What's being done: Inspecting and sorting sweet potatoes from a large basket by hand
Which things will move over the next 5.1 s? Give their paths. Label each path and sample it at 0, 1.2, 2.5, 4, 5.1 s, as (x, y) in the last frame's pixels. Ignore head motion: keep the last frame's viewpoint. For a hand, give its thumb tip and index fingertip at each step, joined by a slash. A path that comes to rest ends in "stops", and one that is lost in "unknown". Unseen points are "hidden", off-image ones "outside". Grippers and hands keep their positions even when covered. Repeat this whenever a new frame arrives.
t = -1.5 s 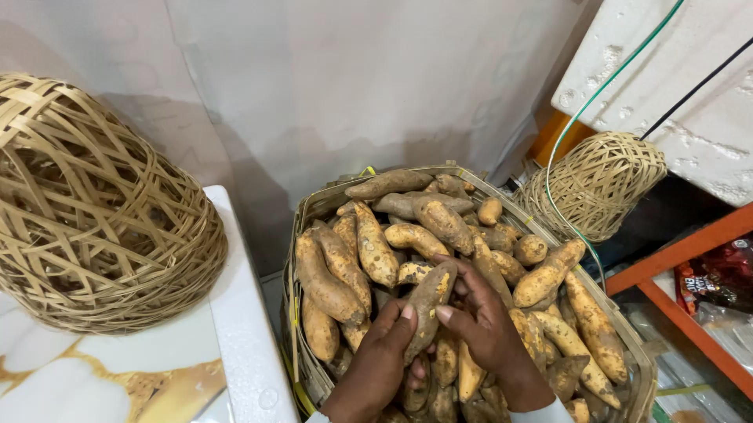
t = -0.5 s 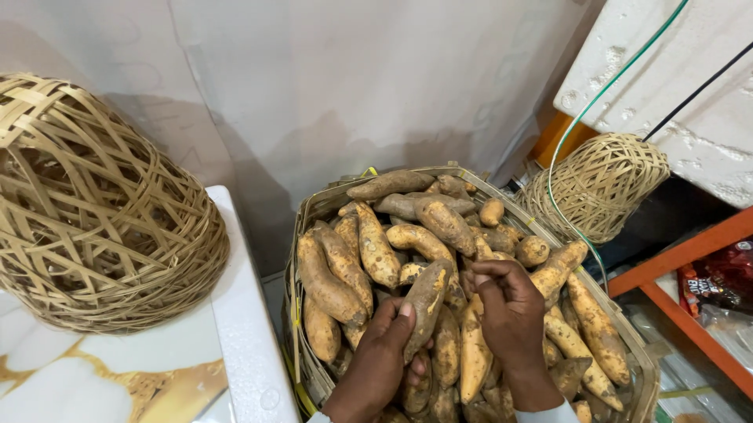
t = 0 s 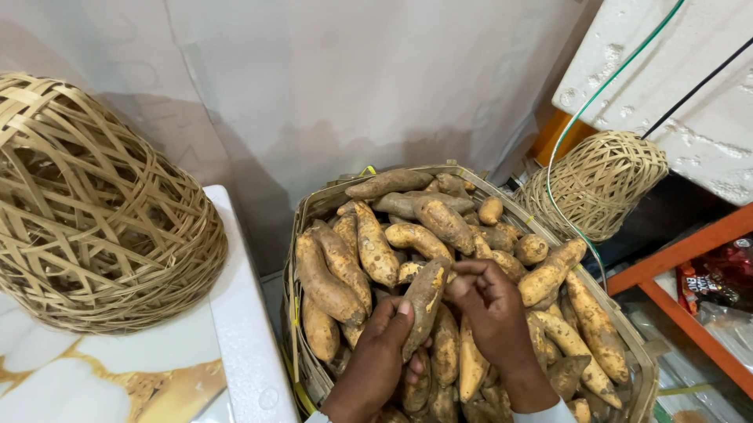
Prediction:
right hand: (454, 281)/(451, 269) (441, 297)/(435, 258) (435, 307)/(435, 260) (442, 294)/(434, 258) (438, 306)/(436, 262)

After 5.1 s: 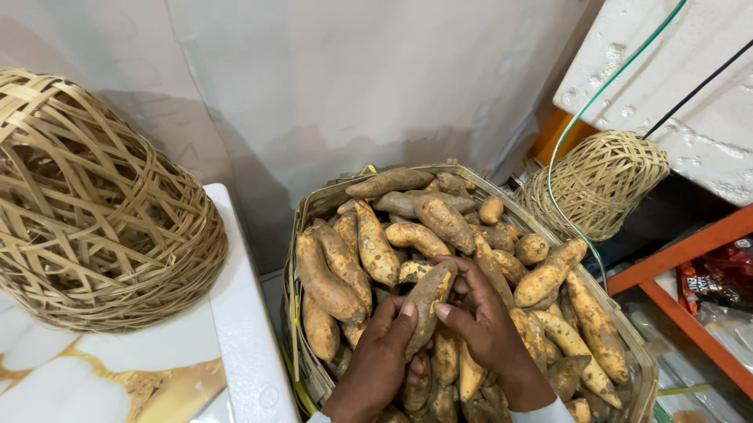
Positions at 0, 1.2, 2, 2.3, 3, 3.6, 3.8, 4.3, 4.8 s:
muddy brown sweet potato: (428, 305) (429, 305) (428, 307) (433, 311) (436, 315) stops
left hand: (412, 301)/(426, 309) (414, 303)/(428, 311) (413, 304)/(430, 316) (415, 305)/(435, 316) (420, 306)/(436, 324) (423, 309)/(441, 323) (427, 311)/(437, 328) (430, 319)/(431, 314) (441, 328)/(439, 308)
right hand: (439, 306)/(437, 261) (448, 288)/(438, 267) (424, 313)/(442, 253) (465, 278)/(447, 264) (456, 279)/(443, 270) (449, 295)/(435, 276) (444, 293)/(439, 293) (451, 289)/(442, 282) (476, 271)/(435, 283)

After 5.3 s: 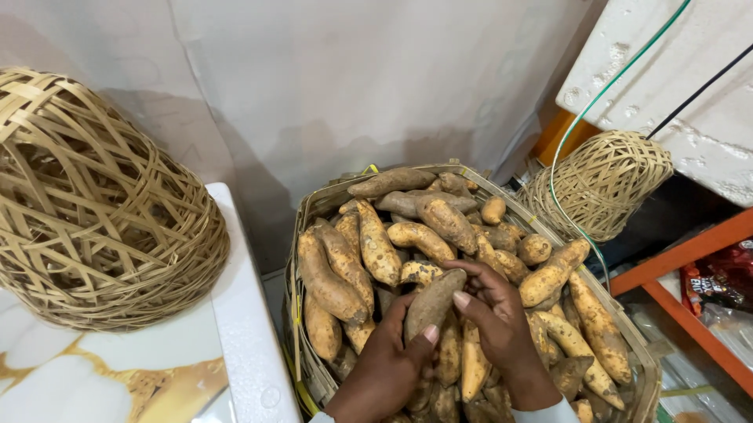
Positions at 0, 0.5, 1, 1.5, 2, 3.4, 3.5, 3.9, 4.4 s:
muddy brown sweet potato: (431, 309) (430, 309) (431, 309) (435, 314) (433, 318) (438, 327) stops
left hand: (435, 323)/(431, 295) (435, 321)/(429, 293) (436, 324)/(430, 295) (441, 328)/(433, 298) (453, 347)/(424, 318) (425, 304)/(448, 326) (421, 302)/(448, 316) (424, 308)/(450, 309) (422, 304)/(447, 336)
right hand: (458, 294)/(444, 266) (456, 293)/(444, 267) (462, 287)/(446, 268) (480, 266)/(451, 280) (436, 296)/(433, 283) (462, 275)/(437, 286) (453, 282)/(436, 279) (477, 272)/(438, 288) (449, 291)/(434, 284)

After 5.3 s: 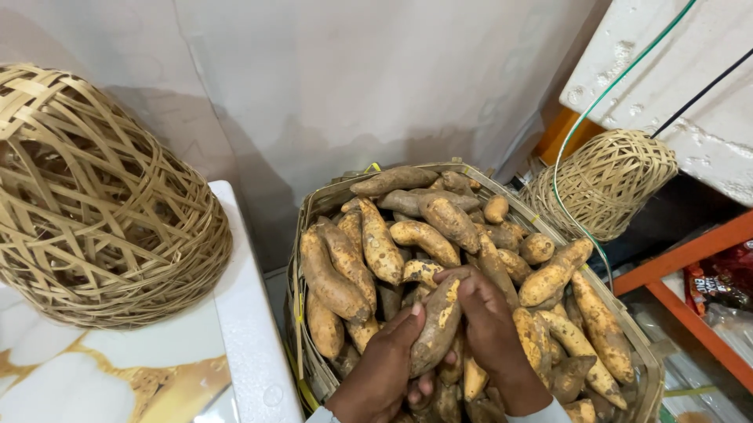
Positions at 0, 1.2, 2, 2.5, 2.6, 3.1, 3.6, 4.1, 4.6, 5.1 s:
muddy brown sweet potato: (438, 324) (436, 321) (438, 310) (440, 309) (438, 309) (438, 306) (437, 303) (436, 302) (439, 309) (436, 311)
left hand: (423, 302)/(451, 314) (423, 303)/(450, 316) (422, 302)/(439, 315) (420, 301)/(440, 311) (417, 299)/(438, 298) (416, 298)/(435, 311) (420, 304)/(435, 305) (436, 315)/(428, 297) (449, 333)/(431, 313) (449, 344)/(424, 319)
right hand: (463, 278)/(437, 283) (439, 293)/(433, 287) (443, 293)/(443, 269) (434, 300)/(442, 271) (429, 305)/(440, 272) (433, 297)/(440, 273) (435, 296)/(446, 271) (444, 288)/(445, 276) (439, 298)/(443, 282) (426, 307)/(433, 285)

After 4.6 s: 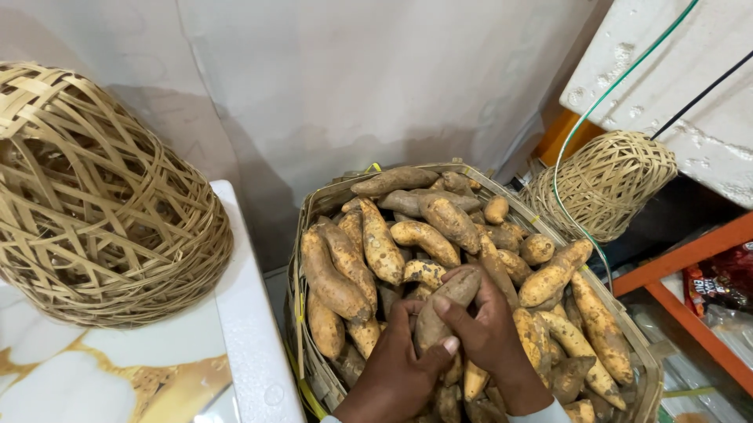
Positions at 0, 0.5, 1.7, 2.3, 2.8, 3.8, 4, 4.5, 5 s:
left hand: (451, 334)/(432, 315) (450, 345)/(426, 320) (451, 351)/(425, 320) (451, 342)/(423, 301) (453, 339)/(425, 299) (452, 341)/(422, 314) (456, 344)/(419, 313) (452, 344)/(416, 310) (450, 348)/(411, 306)
right hand: (441, 299)/(445, 283) (427, 308)/(435, 287) (455, 282)/(433, 262) (449, 314)/(436, 253) (451, 296)/(435, 258) (448, 303)/(437, 257) (448, 312)/(434, 260) (450, 304)/(435, 266) (454, 301)/(436, 265)

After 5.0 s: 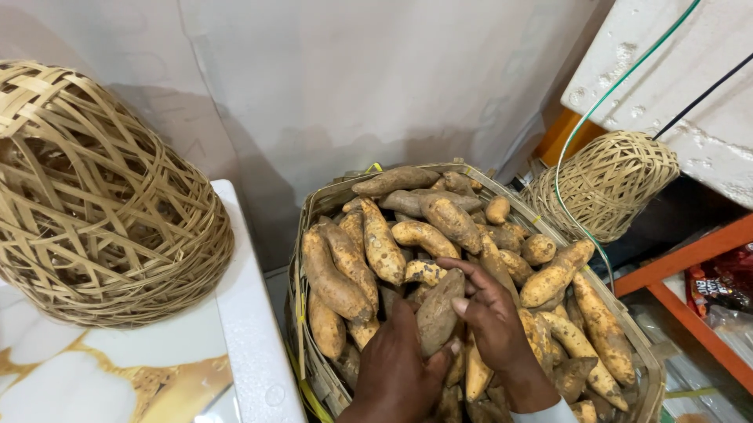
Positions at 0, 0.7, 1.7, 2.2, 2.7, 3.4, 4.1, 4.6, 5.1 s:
left hand: (452, 347)/(413, 305) (462, 341)/(442, 311) (451, 347)/(432, 315) (455, 344)/(434, 313) (458, 350)/(439, 312) (460, 348)/(444, 314) (456, 348)/(438, 310) (454, 335)/(431, 297) (463, 342)/(443, 309)
right hand: (456, 300)/(438, 264) (462, 285)/(445, 256) (452, 301)/(439, 260) (456, 290)/(441, 264) (444, 296)/(442, 282) (479, 269)/(449, 277) (482, 265)/(472, 257) (468, 269)/(459, 273) (461, 276)/(443, 271)

